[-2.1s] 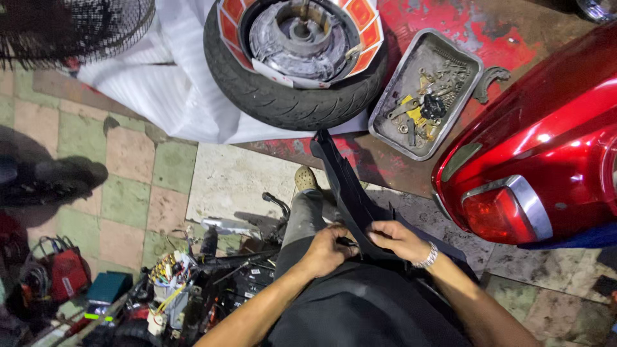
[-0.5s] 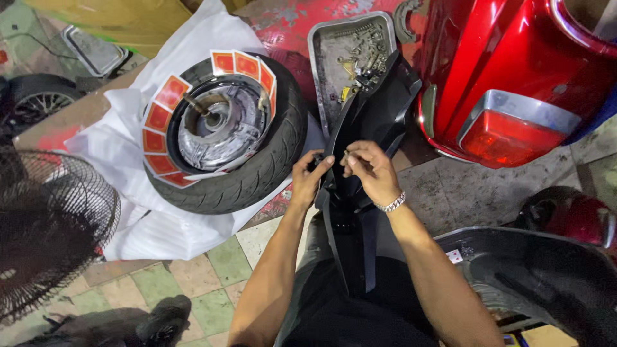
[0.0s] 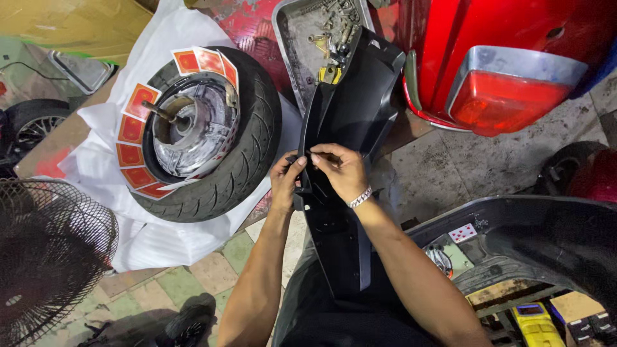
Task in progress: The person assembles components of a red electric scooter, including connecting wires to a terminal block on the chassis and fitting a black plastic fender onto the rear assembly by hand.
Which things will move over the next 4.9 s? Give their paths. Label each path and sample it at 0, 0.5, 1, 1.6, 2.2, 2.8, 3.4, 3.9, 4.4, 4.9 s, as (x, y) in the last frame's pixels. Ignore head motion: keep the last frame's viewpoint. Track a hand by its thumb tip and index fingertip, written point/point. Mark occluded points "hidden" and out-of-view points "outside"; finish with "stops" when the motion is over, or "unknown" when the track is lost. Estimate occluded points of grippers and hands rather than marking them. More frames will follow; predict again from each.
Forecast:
black plastic fender: (345, 159) (347, 161) (349, 162) (350, 165) (353, 171) (351, 170) (350, 166) (349, 163) (351, 164) (353, 160)
metal fender bracket: (292, 164) (294, 168) (307, 163) (319, 160) (334, 149) (331, 150) (332, 149) (333, 146) (335, 144) (336, 142)
left hand: (303, 160)/(306, 156) (308, 165)/(309, 159) (318, 171)/(319, 159) (326, 162)/(321, 149) (334, 145)/(337, 143) (333, 146)/(333, 147) (336, 144)/(336, 146) (339, 139)/(338, 141) (343, 138)/(342, 140) (344, 138)/(343, 139)
right hand: (314, 156)/(314, 148) (315, 154)/(316, 148) (330, 154)/(334, 148) (339, 156)/(342, 148) (350, 167)/(352, 153) (354, 165)/(349, 154) (354, 155)/(350, 151) (349, 155)/(343, 145) (355, 152)/(350, 133) (359, 149)/(353, 145)

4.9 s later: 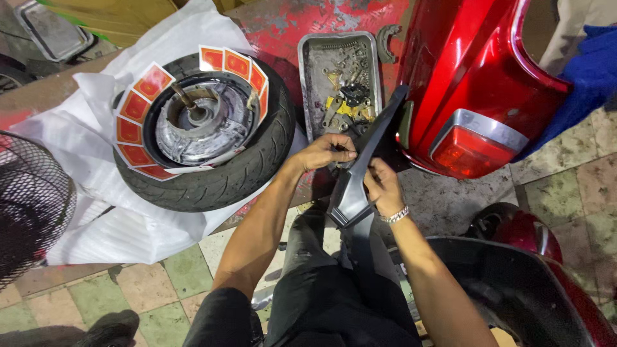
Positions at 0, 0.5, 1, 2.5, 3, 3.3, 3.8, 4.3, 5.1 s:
black plastic fender: (357, 179) (355, 180) (355, 179) (353, 179) (363, 180) (385, 167) (426, 182) (415, 209) (453, 215)
metal fender bracket: (345, 161) (344, 159) (346, 157) (345, 155) (351, 160) (357, 166) (345, 182) (340, 189) (403, 222)
left hand: (353, 158)/(351, 159) (353, 144)/(350, 144) (352, 141)/(348, 141) (347, 141)/(344, 141) (358, 138)/(354, 137) (349, 119)/(351, 122) (334, 138)/(351, 135) (338, 156)/(346, 135) (391, 191)/(408, 147)
right hand: (363, 170)/(358, 166) (359, 175)/(359, 171) (359, 169)/(352, 171) (357, 172)/(352, 166) (365, 161)/(365, 176) (373, 178)/(373, 177) (355, 245)/(361, 234) (340, 244)/(346, 243) (399, 275)/(397, 270)

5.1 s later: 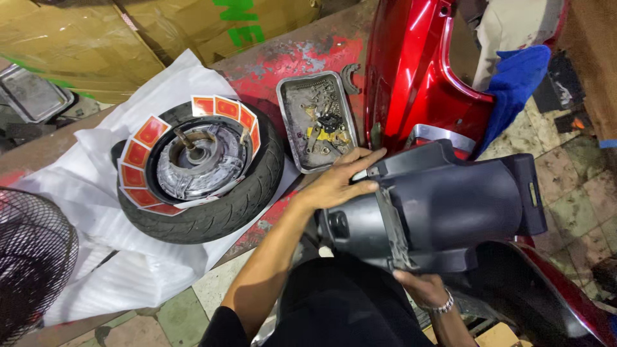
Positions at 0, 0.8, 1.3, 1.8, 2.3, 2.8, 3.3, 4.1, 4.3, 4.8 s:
black plastic fender: (429, 207) (426, 214) (414, 190) (422, 187) (419, 182) (416, 182) (408, 176) (397, 158) (385, 161) (354, 169)
metal fender bracket: (390, 220) (379, 226) (372, 207) (370, 206) (367, 203) (368, 205) (368, 197) (368, 204) (356, 205) hidden
left hand: (376, 190)/(383, 154) (363, 188)/(368, 163) (354, 163)/(354, 150) (354, 160)/(355, 145) (352, 160)/(351, 144) (351, 163)/(349, 149) (344, 159)/(342, 144) (373, 218)/(362, 202) (365, 215)/(353, 200) (340, 220)/(332, 205)
right hand: (395, 272)/(392, 268) (391, 283)/(389, 273) (391, 272)/(392, 261) (387, 264)/(388, 259) (389, 257)/(389, 249) (393, 255)/(393, 246) (400, 241)/(393, 248) (378, 218)/(375, 214) (369, 222)/(367, 218) (343, 215)/(333, 214)

